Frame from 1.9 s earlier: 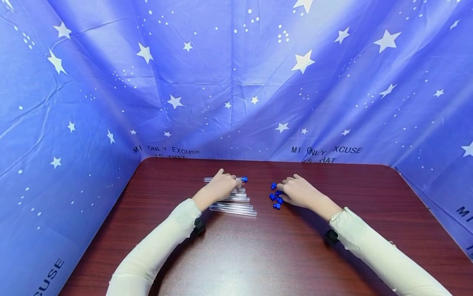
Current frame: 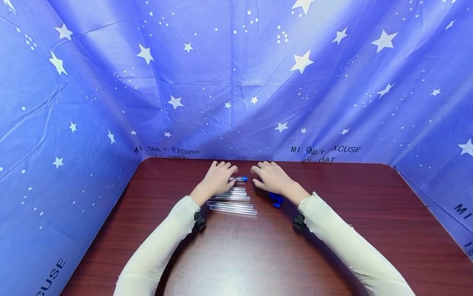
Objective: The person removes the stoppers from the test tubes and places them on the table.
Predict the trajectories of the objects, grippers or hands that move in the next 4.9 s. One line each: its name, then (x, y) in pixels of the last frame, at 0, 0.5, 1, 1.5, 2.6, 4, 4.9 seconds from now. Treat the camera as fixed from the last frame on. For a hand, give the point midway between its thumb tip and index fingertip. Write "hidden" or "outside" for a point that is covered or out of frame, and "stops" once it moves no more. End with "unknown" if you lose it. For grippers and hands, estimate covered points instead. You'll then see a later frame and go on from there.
clear test tube: (225, 179) (225, 179) (225, 180) (225, 181) (229, 166) (236, 163) (235, 163)
blue stopper: (245, 179) (245, 179) (245, 180) (246, 181) (252, 167) (263, 164) (261, 167)
left hand: (241, 177) (240, 178) (240, 180) (240, 183) (251, 167) (266, 164) (264, 165)
right hand: (259, 178) (253, 179) (252, 182) (253, 184) (261, 169) (269, 166) (270, 171)

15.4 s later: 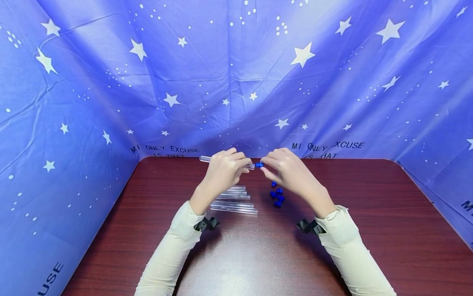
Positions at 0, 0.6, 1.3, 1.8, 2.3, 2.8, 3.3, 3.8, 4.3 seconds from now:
clear test tube: (228, 163) (226, 164) (228, 162) (229, 163) (229, 173) (229, 192) (231, 206) (232, 210) (232, 210)
blue stopper: (259, 165) (260, 163) (261, 159) (263, 155) (267, 161) (270, 178) (272, 193) (274, 201) (277, 206)
left hand: (256, 165) (256, 163) (257, 158) (258, 159) (260, 176) (259, 195) (260, 210) (258, 217) (259, 216)
right hand: (269, 166) (268, 164) (270, 160) (272, 157) (276, 162) (279, 180) (282, 194) (285, 203) (286, 209)

